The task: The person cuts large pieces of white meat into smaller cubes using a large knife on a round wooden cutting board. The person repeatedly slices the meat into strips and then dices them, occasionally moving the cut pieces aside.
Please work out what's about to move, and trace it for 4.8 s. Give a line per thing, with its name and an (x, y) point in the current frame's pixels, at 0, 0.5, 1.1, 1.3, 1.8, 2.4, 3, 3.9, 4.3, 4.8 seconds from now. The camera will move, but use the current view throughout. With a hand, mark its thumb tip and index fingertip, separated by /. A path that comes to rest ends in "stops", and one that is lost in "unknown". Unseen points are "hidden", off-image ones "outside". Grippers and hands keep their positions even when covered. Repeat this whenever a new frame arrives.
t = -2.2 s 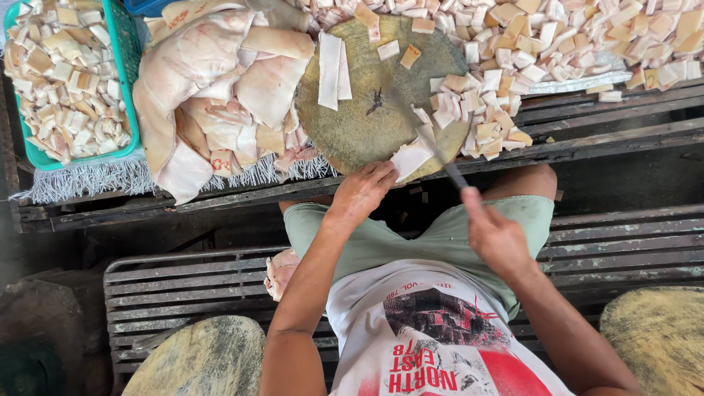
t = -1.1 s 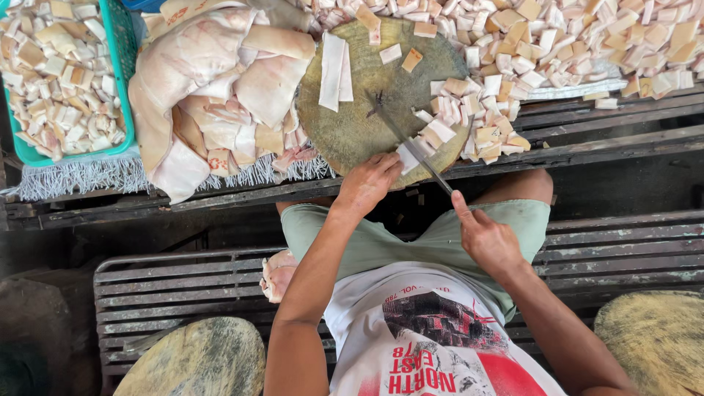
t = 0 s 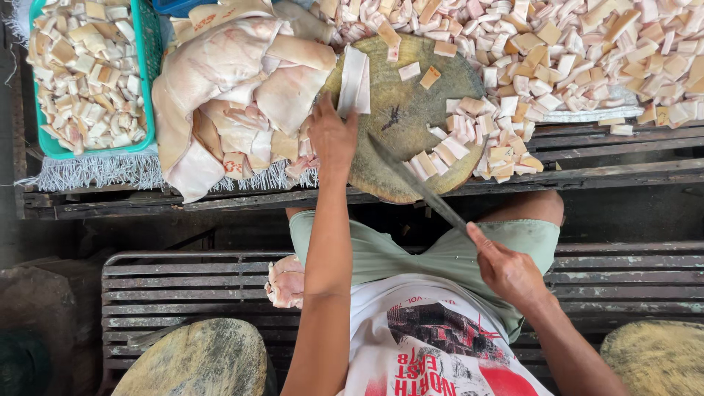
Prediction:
large machete knife: (431, 198) (460, 144) (475, 147) (505, 132) (480, 143) (482, 138) (490, 139) (442, 163) (448, 164) (486, 114)
long white meat strip: (351, 80) (351, 67) (428, 158) (427, 161) (418, 175) (412, 174) (413, 173) (405, 181) hidden hidden
long white meat strip: (364, 88) (364, 88) (364, 88) (364, 88) (364, 88) (364, 88) (364, 88) (364, 88) (364, 88) (390, 74)
bunch of diced meat pieces: (451, 145) (493, 121) (475, 127) (475, 127) (475, 127) (475, 127) (475, 127) (475, 127) (466, 123) (507, 103)
left hand: (356, 113)/(326, 94) (347, 88)/(343, 76) (403, 187)/(414, 170) (394, 195)/(406, 176) (386, 195)/(395, 180) (386, 196)/(396, 181) (387, 195)/(399, 180) (374, 170)/(376, 162) (365, 99)/(352, 93) (385, 104)/(374, 80)
right hand: (483, 255)/(471, 221) (501, 208)/(497, 175) (500, 220)/(509, 185) (525, 223)/(543, 194) (512, 233)/(520, 202) (504, 232)/(519, 206) (503, 238)/(526, 220) (483, 248)/(484, 214) (492, 226)/(487, 193) (512, 181)/(516, 149)

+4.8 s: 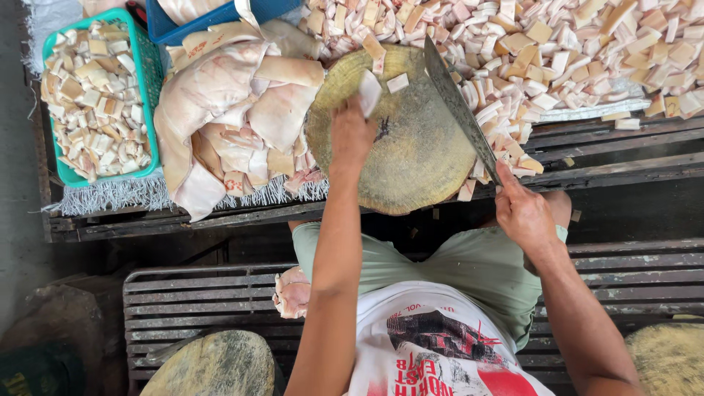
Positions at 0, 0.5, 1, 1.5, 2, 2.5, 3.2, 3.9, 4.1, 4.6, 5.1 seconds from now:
large machete knife: (470, 126) (491, 141) (454, 168) (438, 171) (423, 177) (417, 187) (430, 153) (236, 98) (223, 96) (237, 96) (248, 105)
long white meat strip: (370, 93) (410, 176) (405, 187) (402, 184) (398, 185) (396, 189) hidden hidden hidden hidden hidden
large folded pork skin slab: (205, 88) (205, 88) (205, 88) (205, 88) (205, 88) (205, 88) (205, 88) (205, 88) (205, 88) (182, 126) (171, 119)
bunch of diced meat pieces: (487, 116) (472, 108) stops
left hand: (370, 121)/(357, 98) (398, 202)/(397, 175) (392, 206)/(389, 190) (394, 204)/(390, 193) (395, 203)/(389, 195) (387, 211)/(390, 202) (308, 164)/(304, 151) (202, 123)/(173, 88) (197, 120)/(175, 90) (177, 111)/(156, 94) (187, 106)/(171, 93)
right hand: (500, 192)/(501, 160) (512, 230)/(526, 202) (490, 248)/(493, 217) (476, 245)/(474, 215) (468, 248)/(462, 214) (463, 255)/(457, 223) (458, 216)/(459, 184) (267, 138)/(259, 105) (256, 137)/(249, 103) (265, 135)/(256, 100) (272, 138)/(266, 103)

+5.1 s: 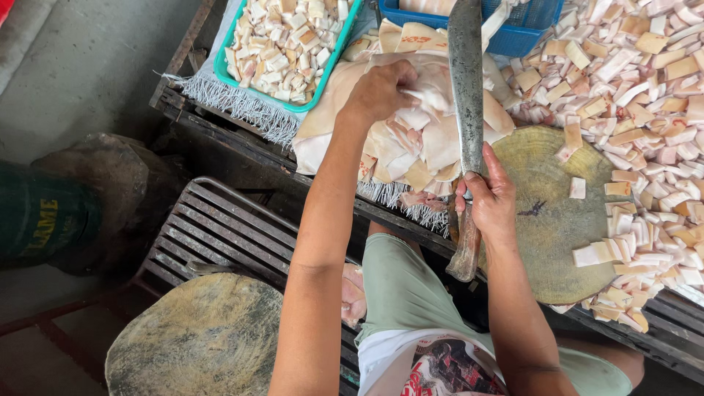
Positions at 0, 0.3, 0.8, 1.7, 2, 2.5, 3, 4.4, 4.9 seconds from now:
large machete knife: (469, 134) (467, 132) (496, 151) (632, 329) (583, 321) (572, 321) (703, 358) (574, 334) (557, 310)
large folded pork skin slab: (357, 88) (365, 88) (411, 63) (405, 113) stops
flat white pork skin sheet: hidden hidden hidden (528, 256) (523, 253) (525, 240) (629, 235) (551, 270) (539, 273)
left hand: (412, 100)/(407, 82) (418, 114)/(427, 66) (387, 39)/(382, 32) (523, 205)/(501, 180) (500, 267)/(466, 229) (532, 268)/(525, 246) (602, 282)/(586, 237) (510, 294)/(504, 271) (501, 309)/(491, 287)
right hand: (469, 175)/(483, 142) (466, 176)/(480, 144) (492, 202)/(506, 169) (614, 387)/(644, 358) (577, 383)/(599, 353) (578, 389)/(596, 359) outside outside/(600, 391) (566, 385)/(583, 357)

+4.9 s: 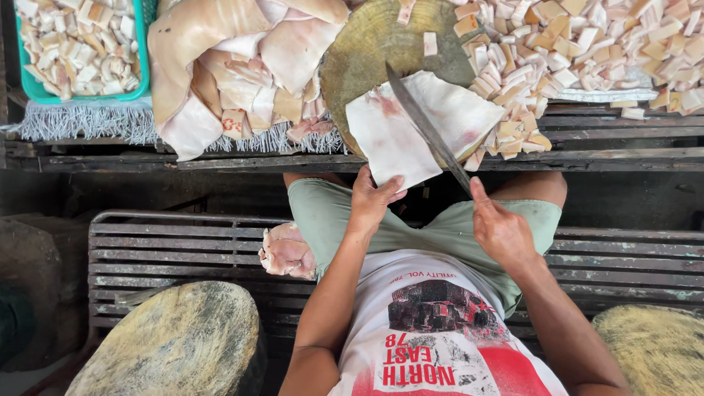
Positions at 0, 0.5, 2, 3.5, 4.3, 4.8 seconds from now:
large machete knife: (441, 148) (439, 148) (426, 148) (466, 151) (546, 149) (549, 150)
flat white pork skin sheet: (416, 125) (420, 125) (456, 120) (456, 120) (466, 119) (455, 70)
white pork skin half piece: hidden hidden (366, 140) (340, 124) (504, 14) (504, 14)
left hand: (400, 176)/(389, 163) (396, 177)/(385, 163) (362, 136)/(351, 123) (338, 133)/(321, 103) (457, 142)/(457, 90) (447, 98)/(440, 82)
right hand: (476, 210)/(473, 176) (477, 221)/(476, 185) (456, 212)/(454, 177) (486, 215)/(494, 182) (532, 205)/(557, 177) (534, 206)/(561, 175)

